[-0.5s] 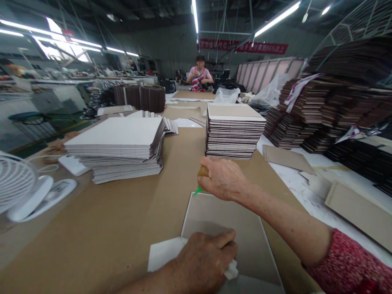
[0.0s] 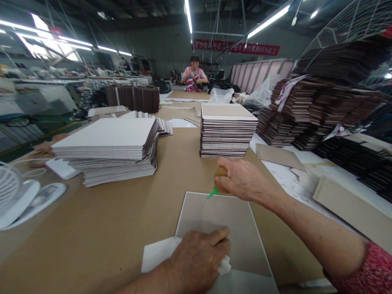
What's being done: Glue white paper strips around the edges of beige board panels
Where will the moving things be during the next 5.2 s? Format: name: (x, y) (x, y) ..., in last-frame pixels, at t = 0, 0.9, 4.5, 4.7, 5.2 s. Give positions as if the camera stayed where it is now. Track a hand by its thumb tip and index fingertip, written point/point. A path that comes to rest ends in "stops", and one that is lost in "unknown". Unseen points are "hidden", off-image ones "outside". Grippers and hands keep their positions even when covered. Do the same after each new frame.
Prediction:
amber glue bottle with green nozzle: (221, 176) (272, 185) (295, 173) stops
white wiping cloth: (168, 255) (170, 256) (172, 245) (168, 257) (168, 255)
left hand: (212, 262)/(229, 249) (207, 265)/(230, 249) (209, 260)/(230, 248) (205, 265)/(231, 250) (204, 266)/(230, 250)
right hand: (223, 178)/(224, 174) (269, 183)/(270, 181) (352, 217)/(347, 223) (352, 216)/(348, 223) (347, 220)/(342, 225)

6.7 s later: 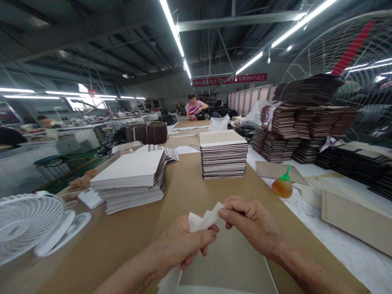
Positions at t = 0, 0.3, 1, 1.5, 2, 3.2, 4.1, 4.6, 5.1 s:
white wiping cloth: (196, 223) (183, 227) (144, 215) (125, 224) (141, 235) hidden hidden (186, 215) (188, 217)
white paper strip: (213, 216) (212, 214) (195, 194) (184, 194) (192, 189) (198, 204) (220, 227) (218, 221) (219, 219)
left hand: (214, 234)/(216, 231) (203, 228)/(205, 235) (157, 209)/(159, 221) (133, 221)/(149, 211) (165, 242)/(158, 209) unknown
right hand: (222, 209)/(225, 226) (232, 200)/(231, 208) (227, 178)/(231, 184) (217, 177)/(222, 182) (216, 177)/(222, 180) (226, 195)/(232, 199) (245, 219)/(248, 220) (242, 217)/(246, 212) (241, 216)/(245, 211)

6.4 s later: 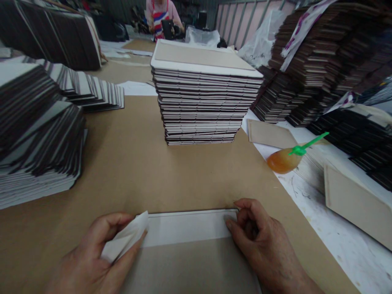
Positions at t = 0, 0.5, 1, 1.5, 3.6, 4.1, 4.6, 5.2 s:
beige panel with dark brown back: (190, 261) (190, 261) (190, 261) (190, 261) hidden hidden (224, 88) (220, 31)
white wiping cloth: hidden (128, 244) (129, 246) (135, 286) hidden hidden hidden (131, 92)
right hand: (233, 220)/(235, 212) (233, 219)/(236, 227) (239, 221)/(238, 231) (236, 241)/(220, 229) unknown

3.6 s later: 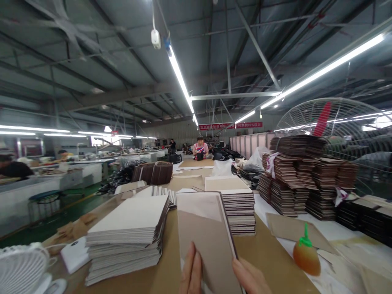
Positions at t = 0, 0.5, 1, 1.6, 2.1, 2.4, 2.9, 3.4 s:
beige panel with dark brown back: hidden hidden (226, 208) (226, 177) (225, 183) stops
white wiping cloth: hidden hidden (182, 242) (197, 205) (198, 213) stops

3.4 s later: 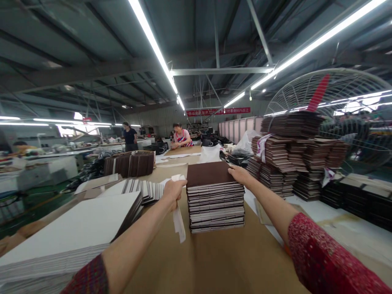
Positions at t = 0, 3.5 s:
beige panel with dark brown back: (211, 173) (214, 185)
right hand: (226, 167)/(228, 165) outside

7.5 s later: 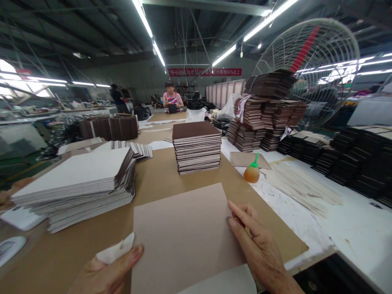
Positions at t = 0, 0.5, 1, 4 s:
white wiping cloth: hidden (129, 246) (144, 250) hidden
thin beige sheet: (185, 241) (191, 238) (196, 254) (195, 246)
right hand: (233, 221)/(227, 200) (232, 223)/(227, 204) (230, 234)/(226, 218) (227, 225)/(221, 216)

